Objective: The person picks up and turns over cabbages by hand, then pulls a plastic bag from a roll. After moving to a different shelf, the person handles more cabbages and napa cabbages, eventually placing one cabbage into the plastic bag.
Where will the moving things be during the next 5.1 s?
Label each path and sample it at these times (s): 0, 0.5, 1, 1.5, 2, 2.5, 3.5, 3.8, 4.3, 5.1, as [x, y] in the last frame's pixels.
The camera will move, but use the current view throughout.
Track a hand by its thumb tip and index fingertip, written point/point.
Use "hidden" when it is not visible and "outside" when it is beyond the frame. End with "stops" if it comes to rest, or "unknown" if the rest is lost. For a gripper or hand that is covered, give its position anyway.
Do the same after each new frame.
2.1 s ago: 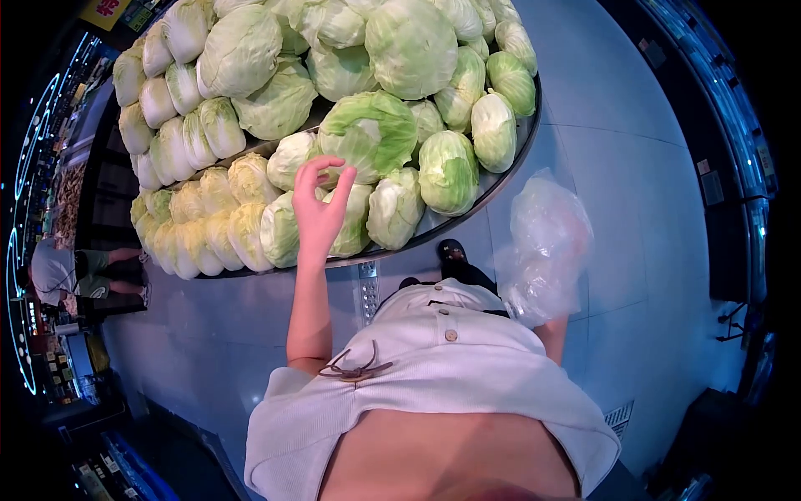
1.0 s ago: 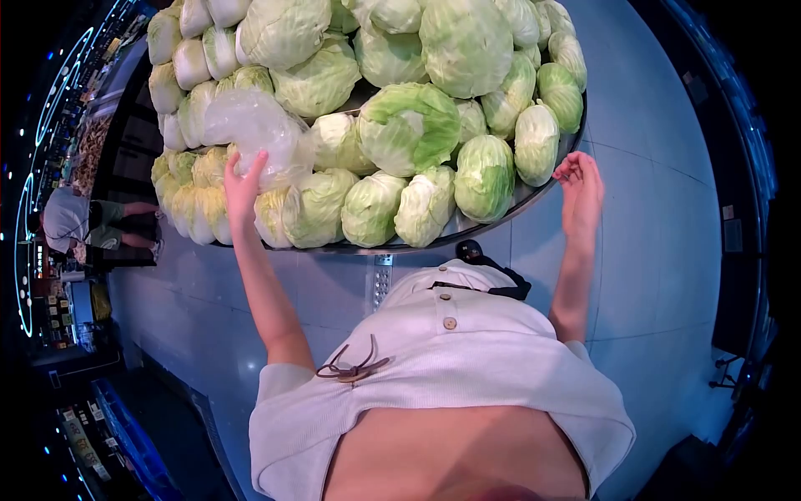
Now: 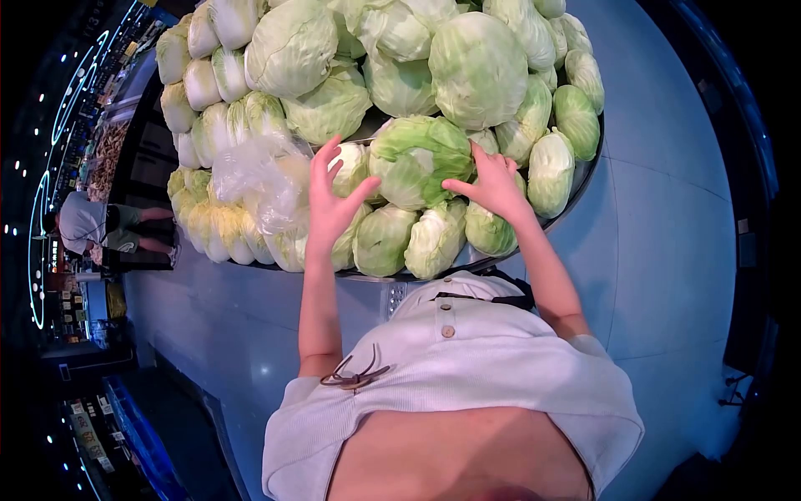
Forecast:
round cabbage with loose bright green leaves: [421, 160] [425, 157] [424, 154] [391, 176] [450, 281] [572, 334] [709, 159] [696, 112] [682, 77] [608, 11]
left hand: [376, 180]/[339, 137] [419, 164]/[399, 121] [419, 174]/[396, 120] [313, 201]/[332, 154] [389, 253]/[415, 227] [533, 290]/[540, 273] [694, 146]/[686, 142] [682, 102]/[673, 101] [670, 70]/[660, 76] [603, 2]/[591, 9]
right hand: [445, 186]/[472, 142] [443, 187]/[469, 144] [444, 189]/[468, 140] [473, 220]/[496, 97] [509, 282]/[521, 213] [619, 331]/[625, 285] [733, 170]/[728, 164] [717, 117]/[709, 112] [690, 67]/[677, 63] [613, 2]/[603, 6]

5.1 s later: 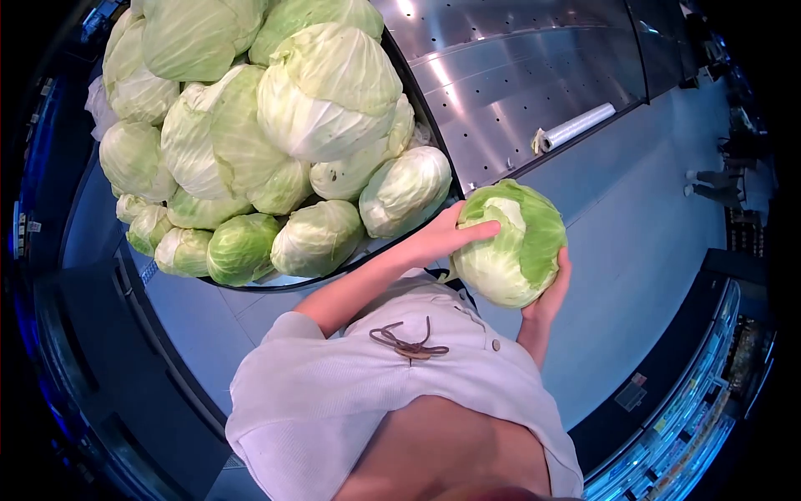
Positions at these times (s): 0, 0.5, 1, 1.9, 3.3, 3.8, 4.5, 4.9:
round cabbage with loose bright green leaves: [508, 243] [509, 157] [496, 157] stops
pale green round cabbage: [317, 238] [317, 238] [317, 238] [317, 238] [351, 273] [524, 117] [510, 102] [511, 99]
left hand: [498, 226]/[496, 207] [505, 138]/[496, 141] [492, 145]/[455, 164] [320, 283]/[311, 290] [348, 312]/[294, 290] [529, 98]/[481, 106] [500, 72]/[482, 99] [500, 123]/[468, 120]
right hand: [565, 249]/[547, 230] [540, 131]/[519, 133] [516, 126]/[500, 135] [354, 256]/[342, 207] [378, 294]/[392, 219] [553, 105]/[553, 103] [531, 85]/[534, 96] [531, 73]/[552, 74]

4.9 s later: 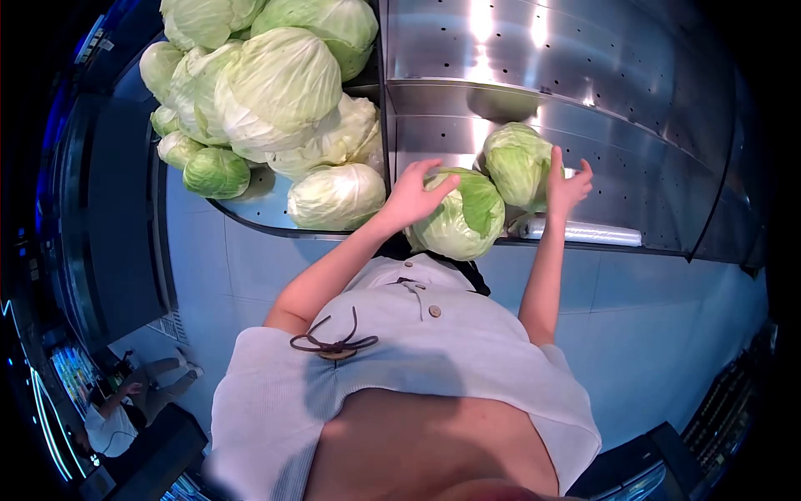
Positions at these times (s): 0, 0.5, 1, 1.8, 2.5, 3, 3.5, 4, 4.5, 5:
round cabbage with loose bright green leaves: [458, 214] [458, 212] [457, 212] [456, 213] [440, 233] [266, 238] [229, 225] [254, 197] stops
left hand: [456, 182]/[438, 162] [451, 198]/[413, 175] [415, 245]/[393, 237] [439, 227]/[415, 214] [404, 292]/[375, 204] [223, 260]/[216, 230] [189, 256]/[187, 228] [244, 224]/[215, 198] [232, 224]/[210, 202] [225, 217]/[206, 194]
right hand: [552, 149]/[584, 163] [483, 210]/[512, 210] [491, 201]/[482, 199] [480, 205]/[474, 199] [485, 241]/[475, 219] [258, 257]/[275, 209] [226, 248]/[231, 196] [248, 227]/[245, 175] [265, 218]/[237, 175] [287, 240]/[281, 230]

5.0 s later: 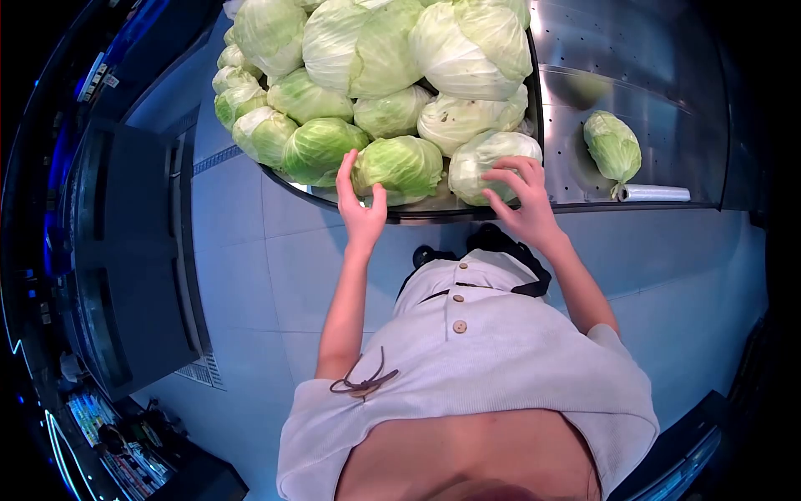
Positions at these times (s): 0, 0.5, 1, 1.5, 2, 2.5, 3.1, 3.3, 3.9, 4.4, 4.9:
pale green round cabbage: [612, 147] [612, 147] [615, 145] [605, 147] [613, 162] [395, 285] [251, 224] [213, 199] [221, 155] [237, 183] [331, 104]
left hand: [376, 185]/[353, 153] [357, 161]/[336, 150] [498, 104]/[494, 105] [609, 140]/[594, 145] [618, 192]/[580, 162] [395, 320]/[356, 302] [247, 250]/[232, 241] [209, 221]/[196, 214] [201, 176]/[202, 143] [212, 197]/[222, 144] [290, 119]/[281, 57]
right hand: [490, 194]/[491, 179] [617, 175]/[609, 184] [641, 154]/[642, 157] [628, 130]/[617, 135] [651, 169]/[641, 138] [420, 309]/[418, 247] [258, 242]/[263, 190] [217, 209]/[224, 164] [210, 182]/[242, 156] [224, 212]/[260, 206] [333, 138]/[383, 127]

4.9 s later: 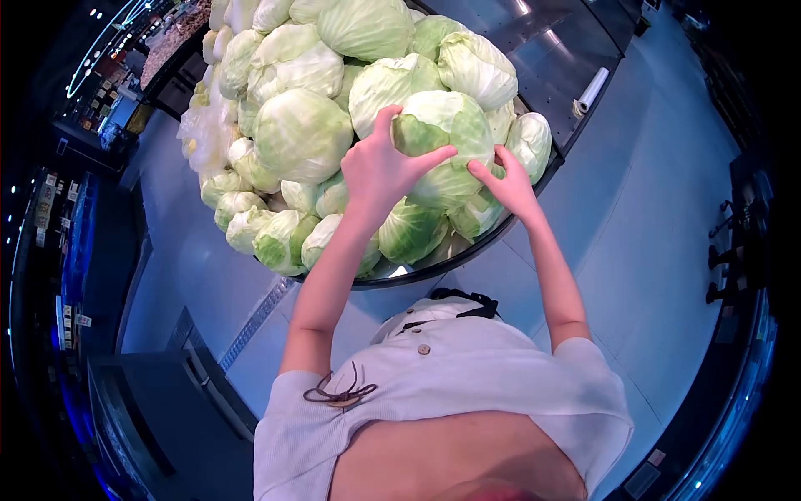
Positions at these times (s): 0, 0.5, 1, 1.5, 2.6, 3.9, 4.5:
clear plastic bag: [204, 135] [204, 135] [204, 135] [204, 135] [204, 135] [137, 166] [151, 136]
left hand: [450, 156]/[397, 114] [459, 139]/[417, 99] [440, 157]/[405, 115] [339, 250]/[336, 246] [217, 299]/[218, 296] [142, 194]/[155, 183] [145, 152]/[151, 148]
right hand: [468, 167]/[479, 150] [468, 162]/[477, 156] [472, 160]/[481, 151] [562, 396]/[511, 414] [162, 347]/[164, 350] [129, 158]/[134, 164] [147, 118]/[148, 119]

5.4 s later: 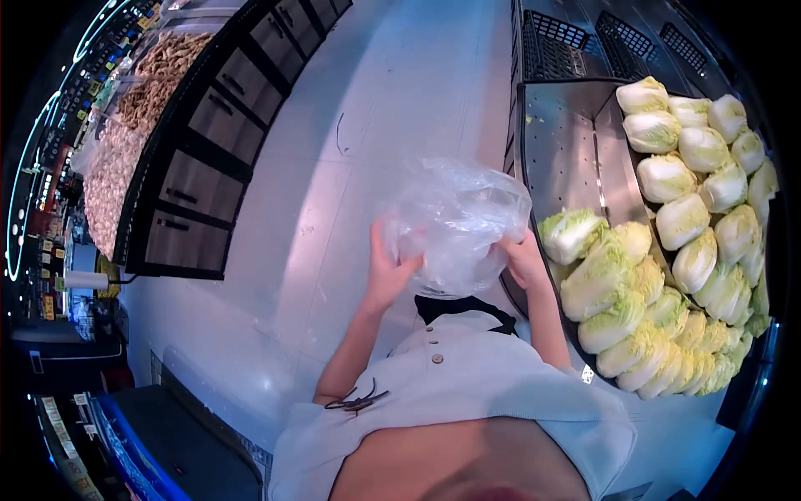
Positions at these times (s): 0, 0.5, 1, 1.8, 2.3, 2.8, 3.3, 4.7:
clear plastic bag: [453, 225] [406, 120] [439, 5] outside outside outside outside outside
left hand: [425, 257]/[396, 212] [382, 131]/[368, 124] outside outside outside outside outside outside
right hand: [496, 233]/[493, 222] [427, 111]/[423, 105] [475, 8]/[478, 7] outside outside outside outside outside

